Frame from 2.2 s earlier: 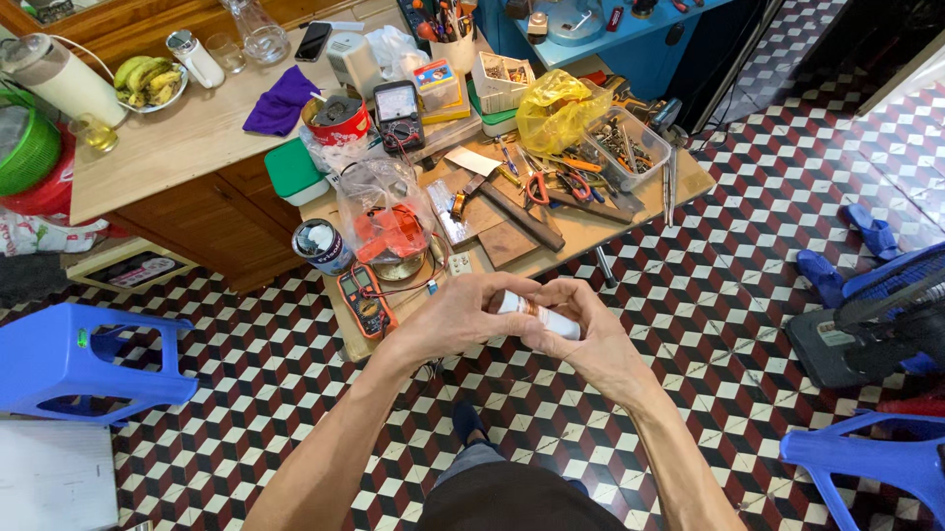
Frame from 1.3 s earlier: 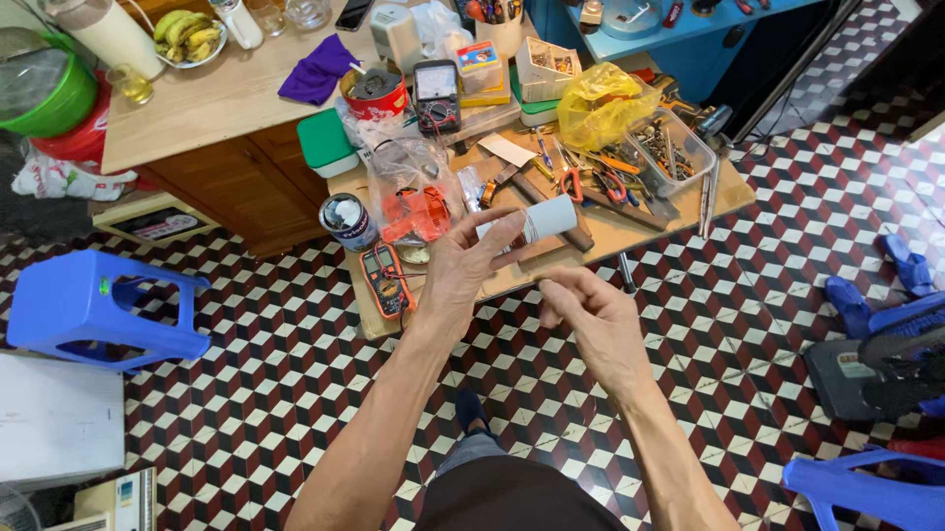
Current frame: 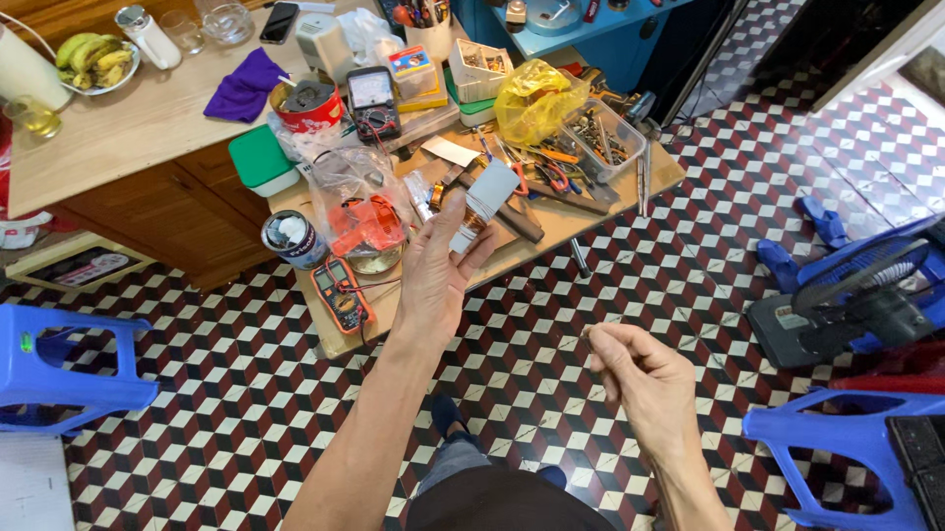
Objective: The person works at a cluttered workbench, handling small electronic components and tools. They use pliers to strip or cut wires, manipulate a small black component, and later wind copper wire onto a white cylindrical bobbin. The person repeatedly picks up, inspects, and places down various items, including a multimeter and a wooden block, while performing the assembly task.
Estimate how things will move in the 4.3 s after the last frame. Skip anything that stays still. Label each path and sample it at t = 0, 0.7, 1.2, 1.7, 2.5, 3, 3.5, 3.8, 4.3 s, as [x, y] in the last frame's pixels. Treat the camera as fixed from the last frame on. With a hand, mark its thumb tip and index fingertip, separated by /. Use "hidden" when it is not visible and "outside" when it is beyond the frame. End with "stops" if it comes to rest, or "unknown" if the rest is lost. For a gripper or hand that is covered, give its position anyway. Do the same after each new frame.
white cylindrical bobbin with copper wire: [480, 207] [499, 253] [524, 329] [621, 367] [594, 350] [574, 345] [563, 317] [553, 334] [525, 338]
left hand: [452, 203]/[469, 207] [470, 253]/[486, 247] [500, 328]/[513, 330] [595, 362]/[608, 357] [569, 353]/[577, 340] [551, 346]/[558, 339] [536, 321]/[543, 311] [530, 336]/[539, 327] [502, 342]/[513, 337]
right hand: [602, 339]/[590, 335] [589, 365]/[577, 371] [852, 441]/[814, 387] outside [843, 510]/[891, 469] outside/[930, 472] outside [772, 488]/[892, 437] [833, 500]/[875, 423]

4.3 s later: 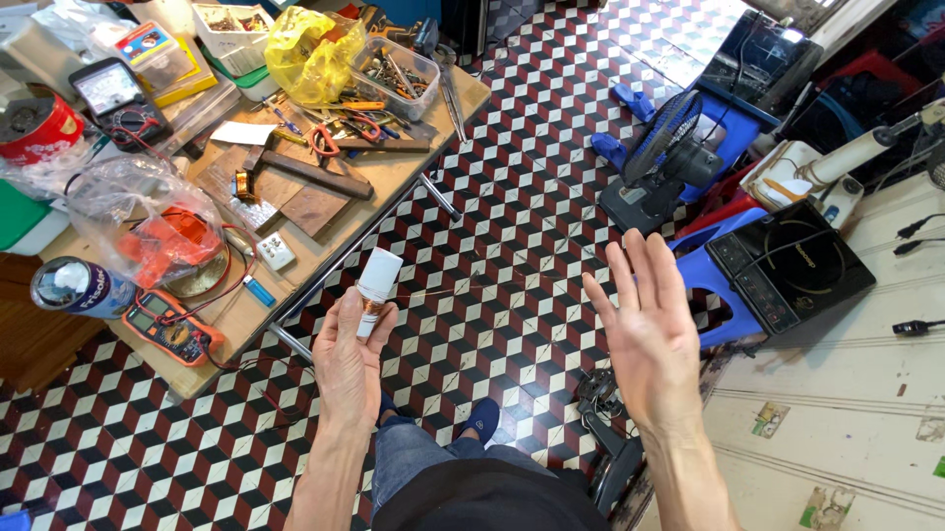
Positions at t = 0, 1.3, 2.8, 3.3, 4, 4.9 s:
white cylindrical bobbin with copper wire: [374, 291] [333, 236] [469, 443] outside [370, 397] [396, 415]
left hand: [348, 302]/[365, 294] [302, 254]/[321, 241] [456, 457]/[454, 427] [428, 522]/[439, 489] [364, 429]/[367, 406] [403, 426]/[389, 415]
right hand: [629, 314]/[652, 241] [623, 250]/[614, 264] [581, 280]/[583, 297] [497, 350]/[498, 369] [460, 389]/[457, 404] [470, 383]/[463, 400]

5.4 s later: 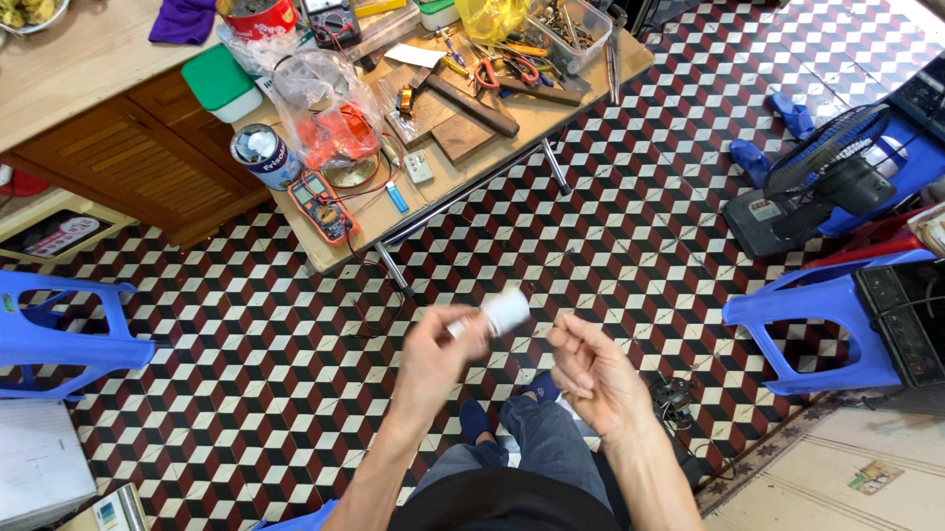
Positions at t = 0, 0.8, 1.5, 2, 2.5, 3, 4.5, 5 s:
white cylindrical bobbin with copper wire: [492, 316] [550, 473] [526, 406] [517, 399] [524, 353] [489, 331] [601, 344] [625, 336]
left hand: [496, 332]/[484, 320] [527, 451]/[529, 432] [524, 410]/[508, 392] [518, 405]/[501, 390] [512, 349]/[522, 336] [475, 342]/[475, 319] [511, 341]/[538, 343] [549, 298]/[580, 294]
right hand: [573, 317]/[565, 326] [559, 315]/[554, 327] [572, 312]/[569, 330] [567, 308]/[558, 323] [572, 317]/[554, 337] [553, 339]/[532, 338] [609, 324]/[577, 313] [640, 317]/[600, 303]

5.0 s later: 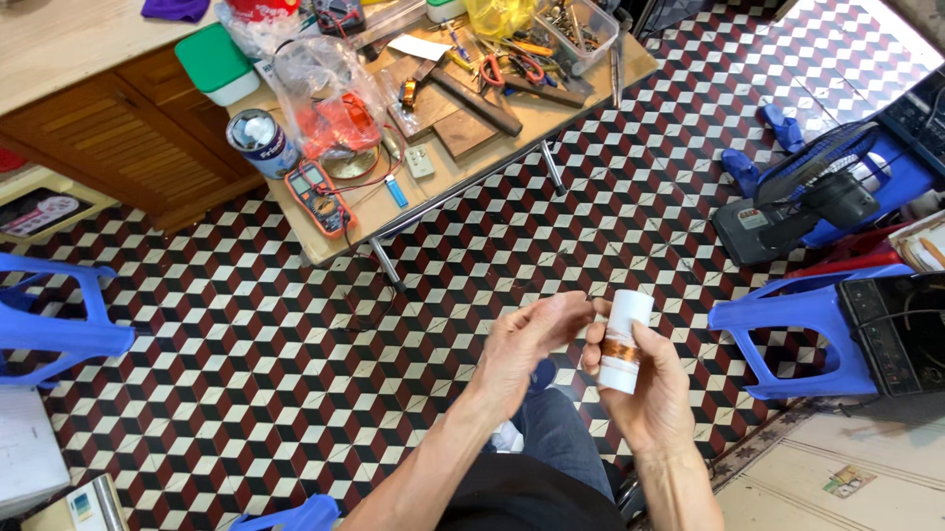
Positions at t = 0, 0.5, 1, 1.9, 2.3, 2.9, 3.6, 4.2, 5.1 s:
white cylindrical bobbin with copper wire: [625, 341] [649, 235] [631, 127] [577, 24] [574, 24] outside [580, 97] [568, 114] [755, 136]
left hand: [552, 301]/[581, 298] [563, 199]/[582, 197] [497, 131]/[511, 129] [466, 95]/[472, 88] [461, 60]/[486, 59] outside/[500, 42] outside outside [418, 97]/[415, 127]
right hand: [641, 322]/[601, 307] [637, 228]/[635, 213] [608, 141]/[617, 108] [561, 36]/[580, 2] [549, 31]/[573, 6] [541, 7]/outside [560, 104]/[577, 87] [549, 124]/[559, 102] [757, 116]/[749, 122]

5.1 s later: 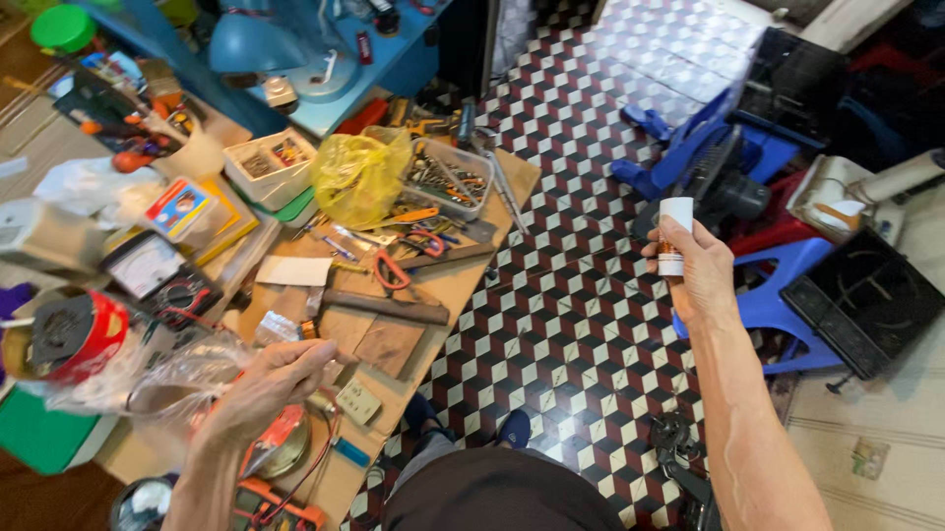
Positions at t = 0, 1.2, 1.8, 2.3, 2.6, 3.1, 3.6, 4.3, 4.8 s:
white cylindrical bobbin with copper wire: [675, 237] [673, 235] [623, 306] [623, 266] [604, 289] [604, 332] [640, 299] [639, 329] [693, 286]
left hand: [326, 344]/[337, 368] [619, 267]/[616, 265] [602, 259]/[608, 266] [586, 247]/[595, 255] [578, 273]/[571, 271] [588, 276]/[590, 276] [582, 274]/[586, 276] [591, 271]/[599, 274] [623, 291]/[631, 293]
right hand: [669, 222]/[660, 220] [655, 234]/[676, 212] [622, 317]/[606, 286] [616, 293]/[623, 246] [596, 304]/[602, 273] [606, 343]/[608, 317] [635, 298]/[629, 259] [636, 306]/[628, 283] [697, 298]/[675, 271]

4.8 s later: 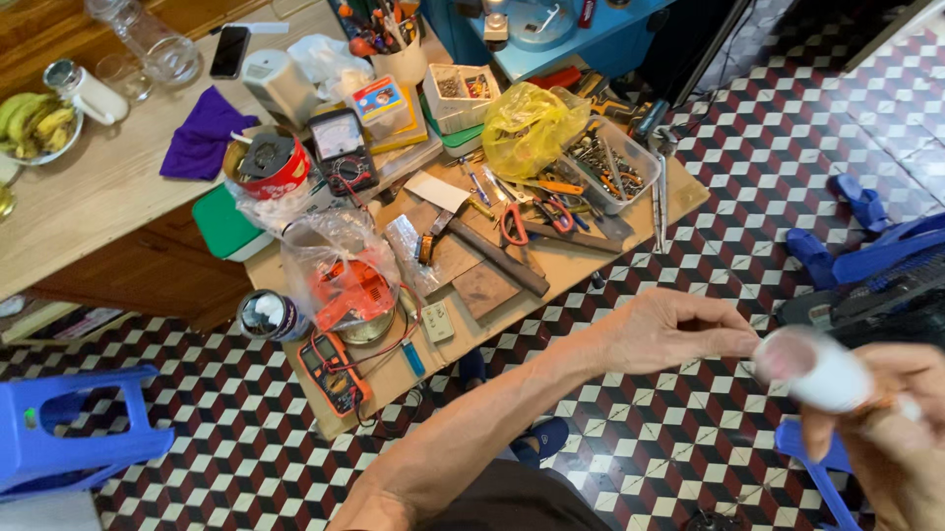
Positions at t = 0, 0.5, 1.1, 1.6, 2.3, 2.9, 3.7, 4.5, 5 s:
white cylindrical bobbin with copper wire: [839, 382] [864, 298] [768, 393] [727, 461] [705, 495] [701, 397] [745, 428] outside [664, 412]
left hand: [749, 345]/[757, 353] [721, 394]/[732, 402] [711, 461]/[724, 454] [657, 486]/[670, 467] [628, 499]/[642, 485] outside/[639, 515] outside [597, 444]/[614, 435] [581, 423]/[591, 418]
right hand: [838, 397]/[823, 358] [825, 344]/[819, 334] [772, 421]/[790, 400] [729, 475]/[744, 453] [729, 519]/[705, 461] [700, 428]/[725, 409] [740, 475]/[760, 425] outside/[651, 492] [702, 457]/[676, 389]

